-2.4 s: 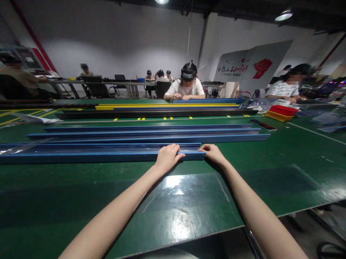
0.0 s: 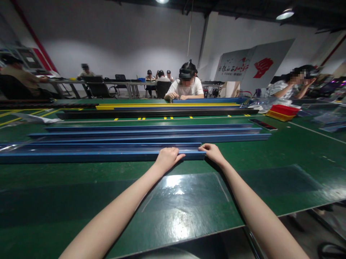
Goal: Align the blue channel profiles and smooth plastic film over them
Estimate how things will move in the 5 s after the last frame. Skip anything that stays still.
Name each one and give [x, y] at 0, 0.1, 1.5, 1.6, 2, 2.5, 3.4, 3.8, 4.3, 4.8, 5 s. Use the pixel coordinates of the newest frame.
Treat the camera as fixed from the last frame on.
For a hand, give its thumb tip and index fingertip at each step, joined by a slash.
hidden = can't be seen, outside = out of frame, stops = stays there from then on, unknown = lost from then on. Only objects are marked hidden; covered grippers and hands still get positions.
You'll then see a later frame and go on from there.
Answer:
right hand: [199, 148]/[200, 152] [200, 148]/[200, 151] [204, 145]/[202, 148] [203, 144]/[202, 148] [192, 151]/[195, 154] [189, 154]/[192, 154] [201, 152]/[204, 153] [198, 153]/[202, 153] [186, 155]/[190, 153] stops

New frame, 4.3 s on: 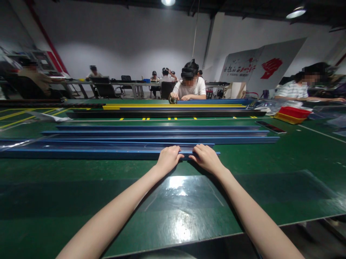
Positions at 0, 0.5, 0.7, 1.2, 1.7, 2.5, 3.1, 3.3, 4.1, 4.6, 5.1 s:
right hand: [190, 156]/[194, 154] [190, 155]/[192, 156] [190, 155]/[193, 156] [190, 155]/[193, 155] [190, 154]/[198, 154] [191, 154]/[194, 155] [202, 154]/[206, 155] [203, 154]/[206, 156] [197, 154]/[201, 155] [202, 154]/[205, 156] [201, 154]/[205, 156]

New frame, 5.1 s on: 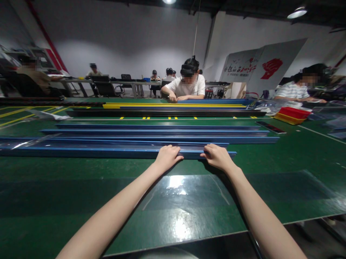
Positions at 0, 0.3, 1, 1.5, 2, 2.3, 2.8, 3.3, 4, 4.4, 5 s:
right hand: [202, 154]/[206, 155] [202, 154]/[206, 155] [202, 154]/[203, 155] [202, 154]/[199, 153] [202, 154]/[201, 154] [202, 154]/[202, 155] [201, 153]/[205, 154] [202, 153]/[204, 155] [202, 154]/[205, 154] [201, 154]/[206, 154] [193, 156]/[196, 154]

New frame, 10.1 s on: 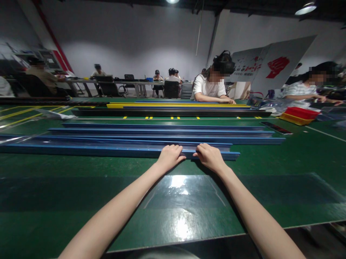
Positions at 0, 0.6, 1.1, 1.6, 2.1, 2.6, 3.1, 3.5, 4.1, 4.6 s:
long blue channel profile with clear film: [123, 149] [127, 149] [127, 149] [128, 149] [127, 149] [128, 149] [133, 148] stops
right hand: [194, 152]/[198, 154] [204, 152]/[208, 154] [198, 153]/[202, 153] [193, 153]/[197, 154] [193, 153]/[197, 153] [194, 152]/[198, 154] [204, 153]/[207, 154] [197, 154]/[202, 154] [197, 153]/[201, 154] [201, 153]/[205, 154]

